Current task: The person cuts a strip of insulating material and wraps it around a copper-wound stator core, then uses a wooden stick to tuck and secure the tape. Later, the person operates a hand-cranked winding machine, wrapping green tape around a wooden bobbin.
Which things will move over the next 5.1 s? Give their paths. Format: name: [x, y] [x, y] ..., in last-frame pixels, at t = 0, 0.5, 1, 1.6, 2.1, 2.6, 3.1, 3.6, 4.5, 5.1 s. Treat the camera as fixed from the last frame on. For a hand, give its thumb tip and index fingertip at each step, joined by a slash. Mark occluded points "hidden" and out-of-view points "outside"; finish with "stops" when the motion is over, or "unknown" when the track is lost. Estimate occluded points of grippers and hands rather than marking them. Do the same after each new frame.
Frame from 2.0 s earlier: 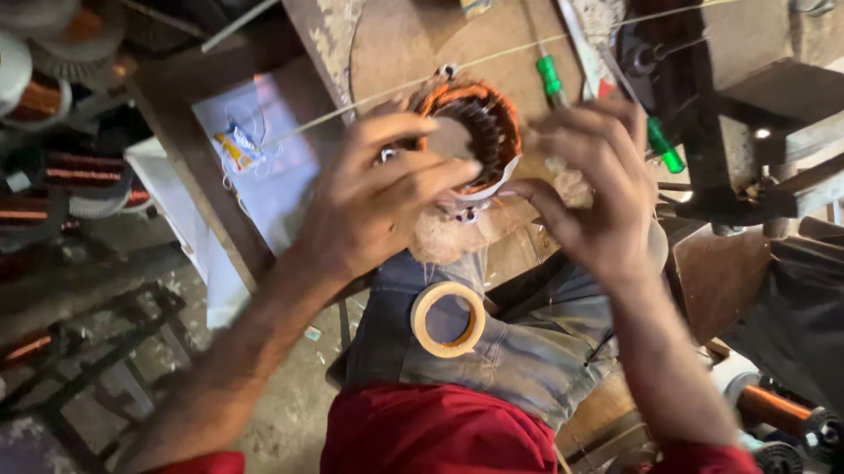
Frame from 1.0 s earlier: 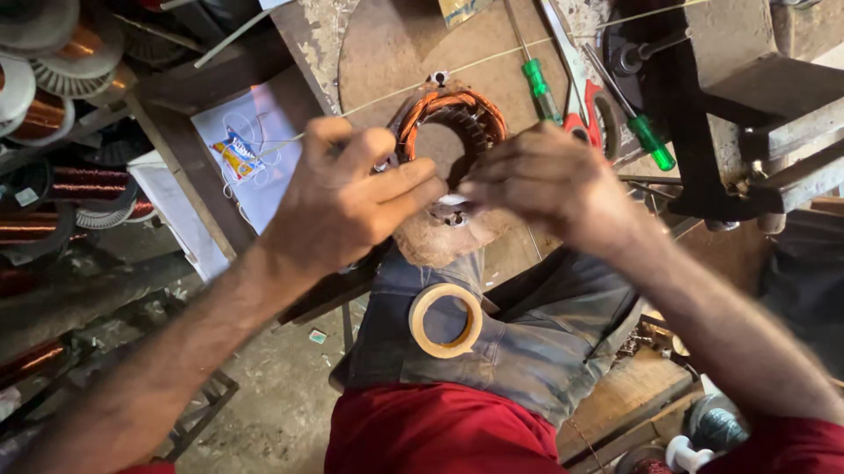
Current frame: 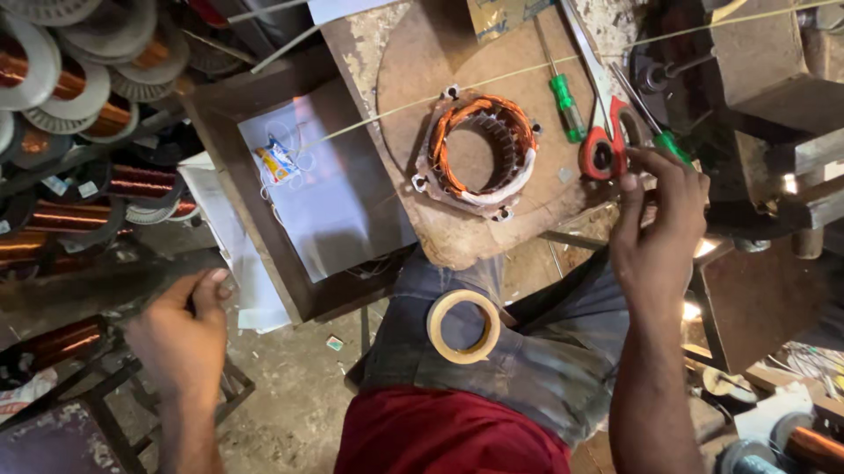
roll of masking tape: [464, 327] [464, 327] [464, 327] [466, 322] [502, 338] [457, 340] [450, 332] [476, 351] [459, 339] [459, 339]
red-handled scissors: [607, 105] [607, 99] [621, 116] [617, 147] stops
long cream insulating sleeve: [541, 66] [559, 59] [535, 77] [404, 118] stops
strip of masking tape: hidden hidden hidden hidden hidden [540, 339] [512, 326] [513, 226] [501, 202] [501, 191]
left hand: [218, 269]/[220, 259] [309, 143]/[318, 130] [303, 152]/[300, 137] [450, 356]/[466, 342] [526, 377]/[539, 329] [506, 339]/[505, 328] [485, 316]/[481, 305] [502, 342]/[496, 308] [473, 179]/[506, 141] [447, 192]/[484, 188]
right hand: [629, 177]/[634, 163] [609, 147]/[639, 106] [621, 153]/[658, 125] [508, 372]/[512, 325] [570, 351]/[574, 347] [540, 344]/[582, 293] [526, 347]/[530, 332] [533, 241]/[536, 207] [534, 220]/[604, 158] [512, 180]/[582, 89]

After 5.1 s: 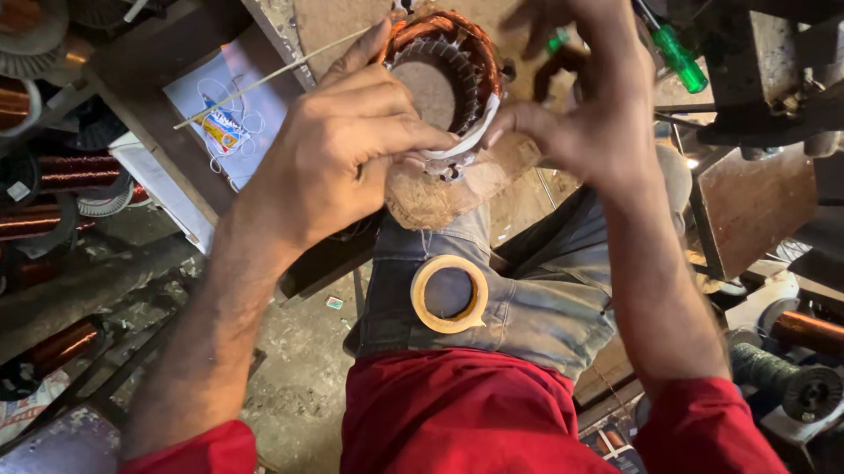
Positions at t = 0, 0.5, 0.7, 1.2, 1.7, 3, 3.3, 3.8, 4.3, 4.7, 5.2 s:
red-handled scissors: [600, 57] [600, 57] [600, 57] [600, 57] [600, 57] [424, 282] [332, 229] [624, 122] outside stops
long cream insulating sleeve: [303, 59] [303, 59] [303, 59] [303, 59] [303, 59] outside outside outside stops
short cream sleeve piece: hidden hidden hidden hidden hidden hidden hidden outside [392, 207] [378, 229] [357, 264]
strip of masking tape: [464, 142] [449, 140] [444, 144] [432, 153] hidden [464, 147] stops
left hand: [401, 151]/[442, 142] [419, 184]/[432, 149] [408, 155]/[421, 126] [396, 157]/[403, 136] [437, 161]/[445, 129] [178, 125]/[155, 98] [159, 162]/[142, 147] outside [406, 217]/[392, 190] [532, 226]/[564, 208] [416, 237]/[405, 223]
right hand: [477, 123]/outside [478, 168]/[459, 153] [472, 165]/[446, 136] [461, 136]/[450, 138] [530, 117]/[523, 84] [412, 369]/[398, 307] [337, 334]/[329, 289] [571, 207]/[584, 161] [538, 155]/[548, 131] [618, 216]/[619, 201] [523, 225]/[541, 212]

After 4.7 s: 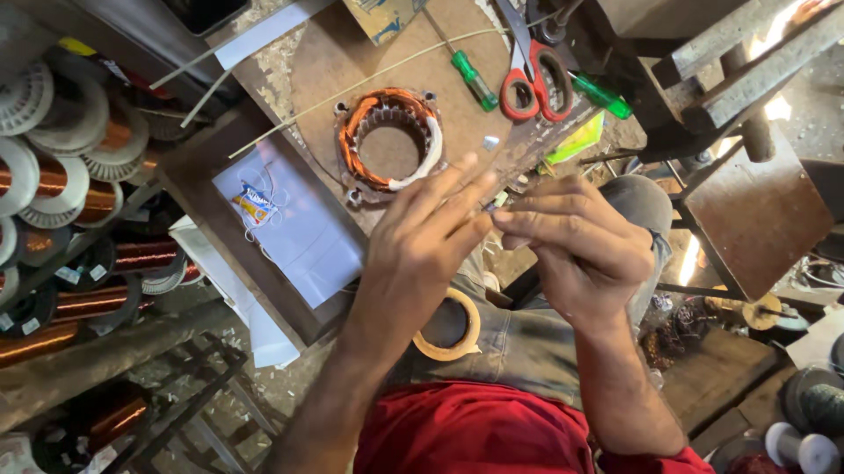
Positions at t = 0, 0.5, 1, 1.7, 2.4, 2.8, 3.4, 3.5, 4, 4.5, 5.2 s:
short cream sleeve piece: [335, 235] [306, 253] [364, 233] [370, 233] [380, 235] [367, 228] [445, 227] [457, 227] [429, 209] stops
left hand: [460, 226]/[478, 207] [356, 233]/[344, 221] [386, 239]/[372, 221] [390, 237]/[377, 219] [401, 240]/[388, 222] [389, 236]/[377, 220] [440, 231]/[442, 210] [445, 221]/[447, 200] [429, 188]/[431, 172] [423, 224]/[419, 192] [443, 302]/[440, 276]
right hand: [525, 210]/[513, 195] [460, 230]/[466, 215] [456, 249]/[467, 235] [454, 249]/[464, 236] [449, 248]/[463, 230] [441, 235]/[461, 211] [454, 261]/[459, 227] [473, 267]/[468, 254] [434, 304]/[417, 294] [518, 222]/[495, 217] [434, 285]/[430, 275]

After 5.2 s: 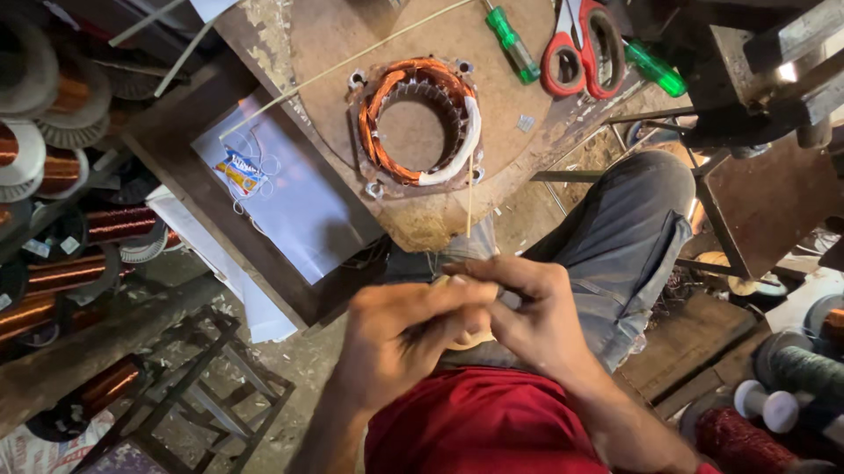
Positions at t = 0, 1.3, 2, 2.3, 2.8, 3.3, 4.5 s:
red-handled scissors: [574, 24] [574, 24] [571, 18] [569, 25] [495, 309] [330, 257] [596, 142]
long cream insulating sleeve: [382, 39] [382, 39] [382, 39] [382, 39] [438, 34] [418, 31] [469, 30]
left hand: [485, 322]/[482, 293] [470, 271]/[472, 250] [453, 297]/[460, 265] [253, 185]/[213, 164] [230, 144]/[238, 120] [210, 210]/[209, 183] [411, 289]/[413, 276]
right hand: [464, 290]/[458, 277] [493, 255]/[493, 243] [578, 77]/[585, 59] [575, 72]/[614, 10] [467, 376]/[474, 338] [330, 348]/[344, 314] [567, 202]/[580, 167]

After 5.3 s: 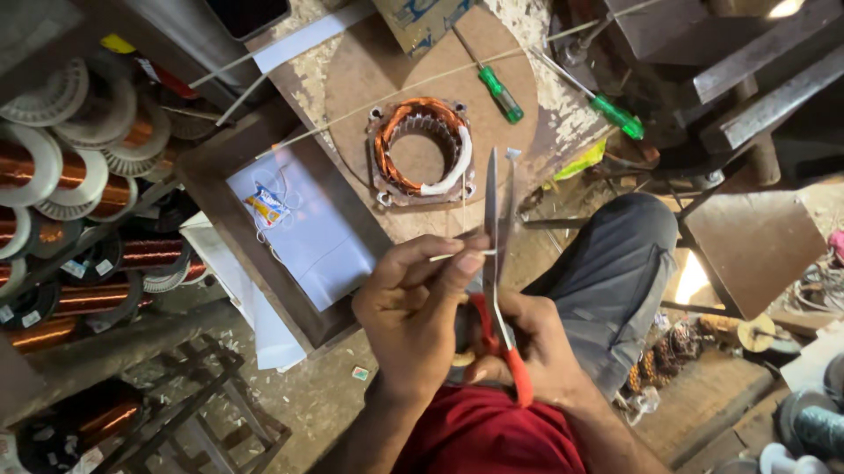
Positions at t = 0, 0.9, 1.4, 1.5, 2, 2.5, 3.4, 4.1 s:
red-handled scissors: [492, 292] [518, 50] stops
short cream sleeve piece: [462, 254] [352, 303] [365, 257] [363, 261] [374, 264] [371, 266] hidden hidden
left hand: [464, 264]/[450, 248] [363, 294]/[362, 276] [368, 264]/[360, 238] [368, 266]/[360, 239] [379, 269]/[364, 247] [376, 271]/[364, 250] [433, 284]/[435, 265] [409, 211]/[419, 195]
right hand: [474, 380]/[483, 331] [440, 266]/[445, 247] [448, 271]/[457, 256] [448, 271]/[456, 257] [446, 276]/[452, 262] [448, 273]/[456, 260] [457, 281]/[459, 264] [504, 246]/[504, 232]

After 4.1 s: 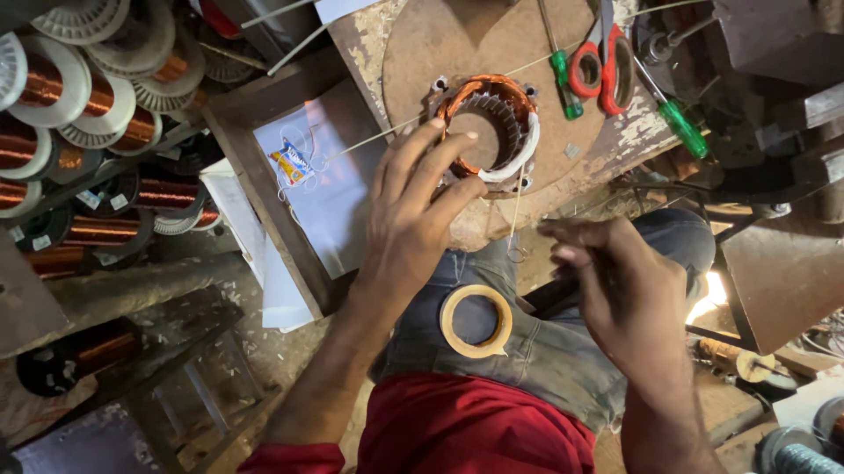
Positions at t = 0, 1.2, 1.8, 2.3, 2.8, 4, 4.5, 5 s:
red-handled scissors: [604, 36] [604, 36] [604, 36] [604, 36] [604, 36] [597, 24] [607, 159] [441, 286]
long cream insulating sleeve: [527, 66] [527, 66] [527, 66] [527, 66] [527, 66] [531, 61] [506, 62] [498, 62]
left hand: [461, 195]/[475, 180] [484, 186]/[469, 156] [517, 197]/[521, 170] [497, 189]/[510, 173] [499, 188]/[510, 178] [355, 154]/[347, 137] [321, 148]/[325, 135] [297, 128]/[291, 109]
right hand: [559, 248]/[561, 233] [552, 196]/[559, 183] [549, 192]/[557, 181] [532, 181]/[544, 165] [518, 191]/[524, 173] [594, 103]/[612, 71] [639, 210]/[623, 191] [440, 348]/[435, 310]

